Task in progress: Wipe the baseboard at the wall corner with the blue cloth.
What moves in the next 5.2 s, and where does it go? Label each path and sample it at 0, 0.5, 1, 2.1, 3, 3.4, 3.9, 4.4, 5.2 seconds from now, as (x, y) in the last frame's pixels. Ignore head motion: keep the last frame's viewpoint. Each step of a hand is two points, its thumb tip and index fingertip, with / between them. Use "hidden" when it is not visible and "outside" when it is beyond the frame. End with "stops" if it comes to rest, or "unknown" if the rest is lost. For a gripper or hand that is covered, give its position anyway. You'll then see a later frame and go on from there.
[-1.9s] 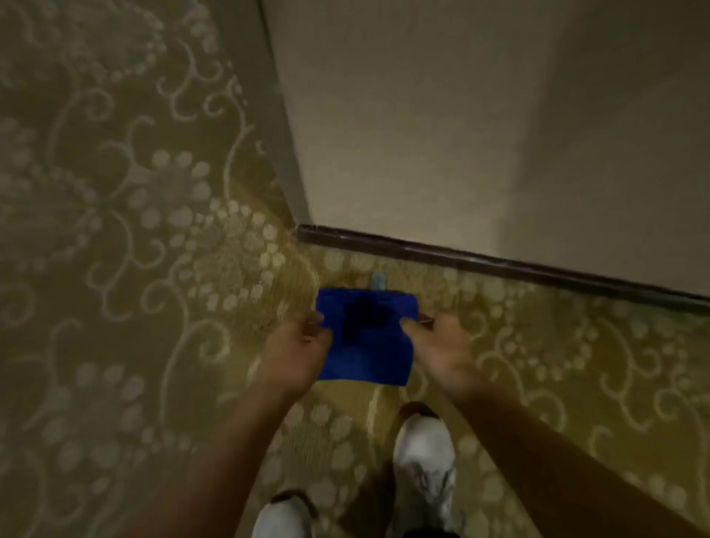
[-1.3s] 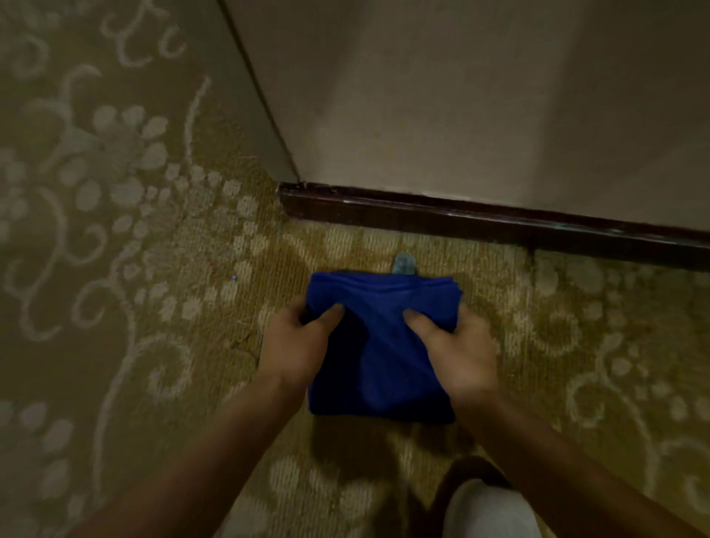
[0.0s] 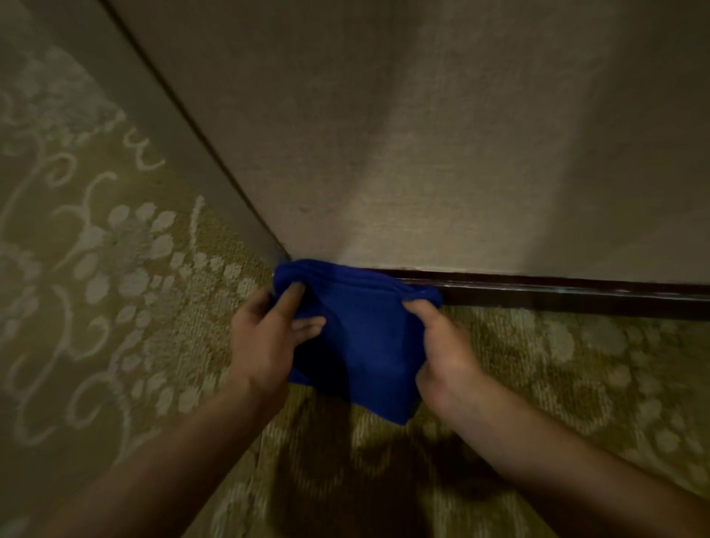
blue cleaning cloth: (357, 336) (402, 337) (400, 342) (430, 345) (386, 332) (455, 342) (480, 341) (447, 338) (509, 341)
left hand: (294, 286)/(299, 283) (342, 284)/(347, 284) (346, 287)/(342, 293) (381, 304)/(386, 297) (309, 282)/(318, 287) (396, 281)/(399, 288) (456, 291)/(447, 298) (403, 289)/(412, 320) (459, 293)/(456, 305)
right hand: (393, 300)/(390, 298) (442, 293)/(443, 286) (436, 306)/(441, 300) (490, 307)/(483, 307) (431, 303)/(427, 304) (513, 297)/(511, 303) (527, 293)/(525, 301) (478, 290)/(482, 296) (566, 289)/(571, 298)

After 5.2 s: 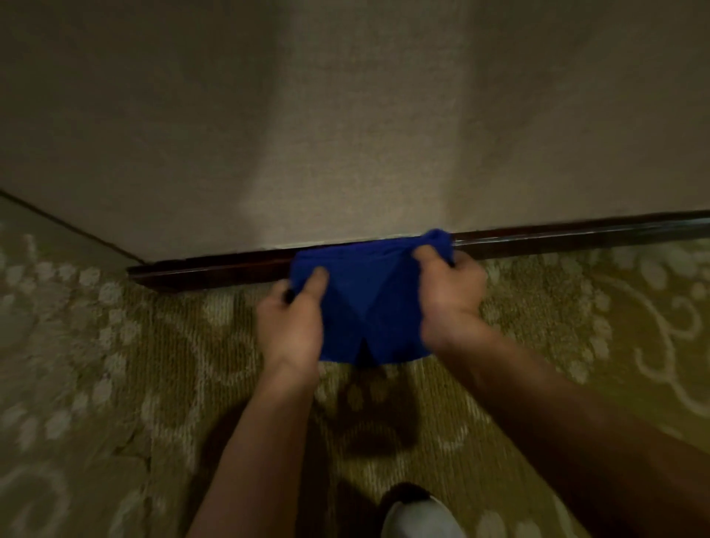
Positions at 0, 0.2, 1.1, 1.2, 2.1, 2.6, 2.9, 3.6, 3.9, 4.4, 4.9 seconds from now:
blue cleaning cloth: (369, 300) (352, 299) (289, 306) (317, 310) (204, 306) (401, 297) (407, 299) (480, 286) (451, 287) (505, 273) (543, 266)
left hand: (319, 265)/(319, 276) (297, 280)/(300, 296) (234, 290)/(218, 271) (260, 289)/(245, 282) (153, 281)/(161, 274) (335, 284)/(322, 281) (350, 291)/(329, 288) (440, 282)/(421, 280) (411, 278)/(386, 287) (446, 252)/(433, 258) (495, 253)/(473, 261)
right hand: (413, 245)/(416, 253) (390, 248)/(391, 255) (332, 286)/(337, 278) (356, 289)/(358, 278) (244, 318)/(234, 307) (467, 294)/(449, 271) (473, 319)/(461, 292) (514, 276)/(515, 265) (491, 268)/(492, 273) (540, 257)/(541, 251) (586, 260)/(570, 254)

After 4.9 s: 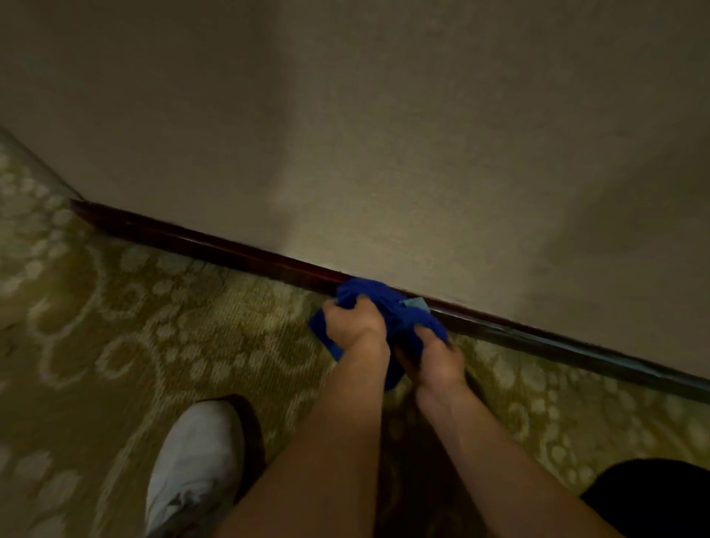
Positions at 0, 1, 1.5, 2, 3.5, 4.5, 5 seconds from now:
blue cleaning cloth: (388, 322) (424, 329) (406, 322) (365, 314) (412, 329) (494, 353) (514, 348)
left hand: (356, 298)/(344, 300) (396, 305)/(385, 302) (374, 307)/(363, 306) (339, 297)/(330, 294) (382, 331)/(359, 326) (470, 346)/(444, 339) (487, 328)/(471, 328)
right hand: (413, 326)/(414, 321) (461, 319)/(466, 319) (435, 313)/(442, 310) (402, 316)/(411, 314) (448, 321)/(449, 328) (540, 365)/(534, 368) (552, 367)/(545, 361)

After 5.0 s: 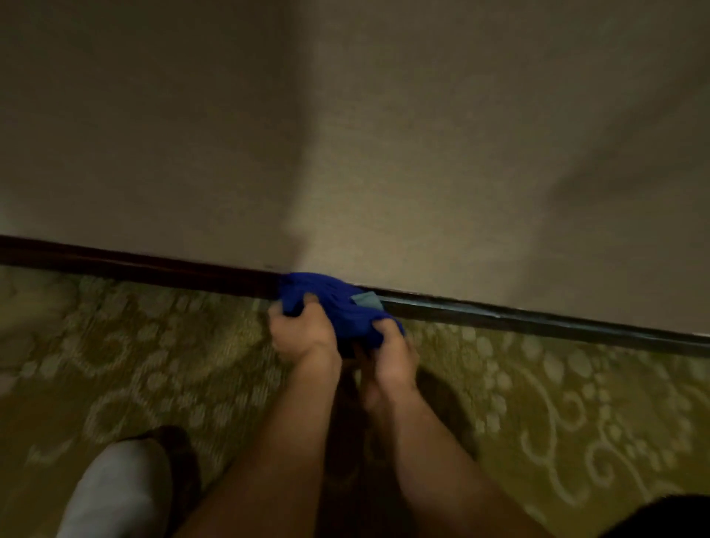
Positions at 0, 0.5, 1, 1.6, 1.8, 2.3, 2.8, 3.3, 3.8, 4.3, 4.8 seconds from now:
blue cleaning cloth: (341, 311) (337, 313) (351, 316) (394, 323) (389, 329) (323, 349) (412, 324) (425, 331) (442, 330) (437, 329) (418, 323)
left hand: (313, 294)/(301, 296) (305, 294)/(297, 299) (318, 296)/(308, 301) (361, 306)/(346, 303) (358, 310)/(353, 312) (294, 312)/(273, 320) (383, 307)/(363, 301) (409, 309)/(391, 304) (411, 330)/(404, 333) (410, 330)/(402, 332) (400, 309)/(376, 304)
right hand: (370, 323)/(376, 319) (362, 331)/(370, 328) (380, 335)/(390, 342) (414, 343)/(417, 348) (412, 340)/(412, 346) (367, 358)/(360, 358) (439, 340)/(434, 345) (453, 353)/(442, 355) (469, 318)/(480, 320) (463, 318)/(470, 318) (454, 335)/(453, 337)

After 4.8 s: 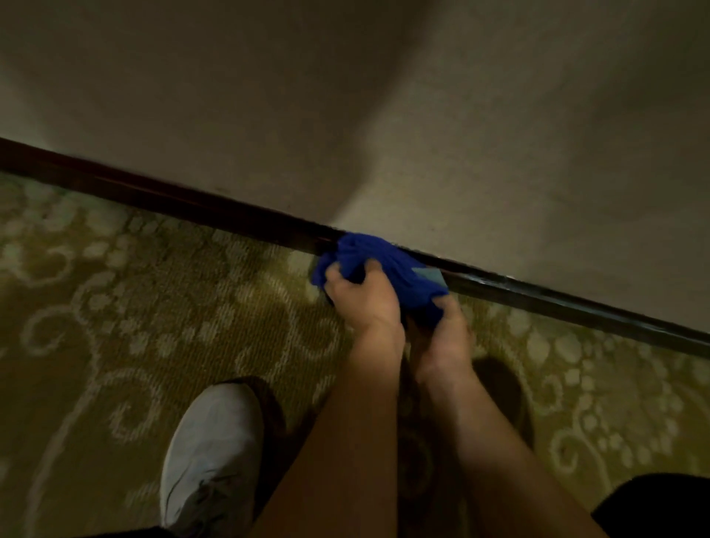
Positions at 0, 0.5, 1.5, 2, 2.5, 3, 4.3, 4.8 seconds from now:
blue cleaning cloth: (388, 275) (381, 278) (387, 282) (482, 298) (457, 297) (484, 318) (544, 320) (535, 314)
left hand: (369, 257)/(345, 248) (359, 261)/(337, 260) (355, 277)/(341, 270) (451, 280)/(432, 284) (433, 289)/(418, 280) (458, 271)/(427, 280) (524, 287)/(492, 293) (506, 294)/(478, 297)
right hand: (425, 293)/(428, 296) (423, 291)/(424, 290) (421, 286)/(418, 284) (527, 315)/(517, 308) (497, 314)/(484, 313) (532, 351)/(526, 348) (576, 321)/(586, 330) (565, 309)/(572, 311)

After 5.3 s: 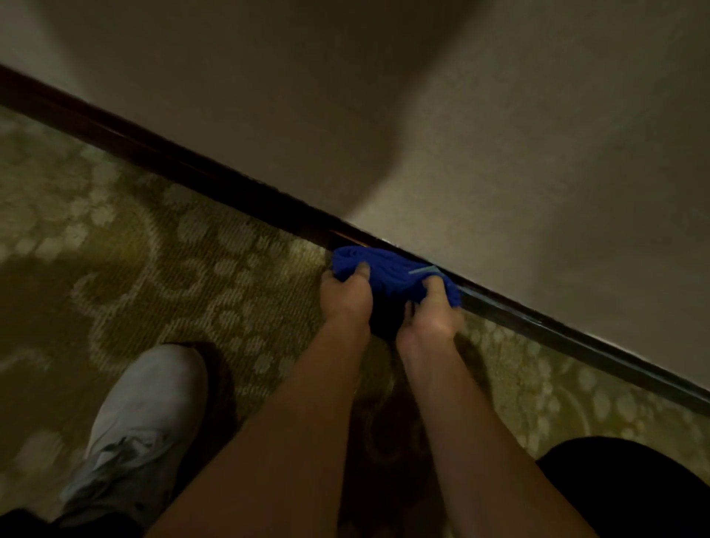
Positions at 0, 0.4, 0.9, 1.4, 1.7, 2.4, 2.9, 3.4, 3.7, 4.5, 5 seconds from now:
blue cleaning cloth: (394, 284) (420, 296) (427, 292) (361, 290) (395, 313) (468, 316) (488, 319) (519, 336) (470, 307) (527, 344) (564, 361)
left hand: (364, 266)/(345, 266) (390, 280)/(374, 275) (401, 274)/(380, 272) (331, 283)/(327, 274) (368, 311)/(339, 300) (464, 291)/(432, 294) (461, 297)/(431, 303) (487, 309)/(466, 300) (457, 280)/(431, 280) (518, 325)/(499, 318) (550, 338)/(547, 339)
right hand: (417, 280)/(425, 277) (453, 292)/(462, 291) (458, 292)/(457, 292) (408, 290)/(409, 282) (430, 312)/(426, 309) (505, 355)/(495, 347) (511, 352)/(508, 348) (552, 344)/(550, 350) (508, 331)/(507, 306) (558, 356)/(546, 349) (591, 372)/(585, 373)

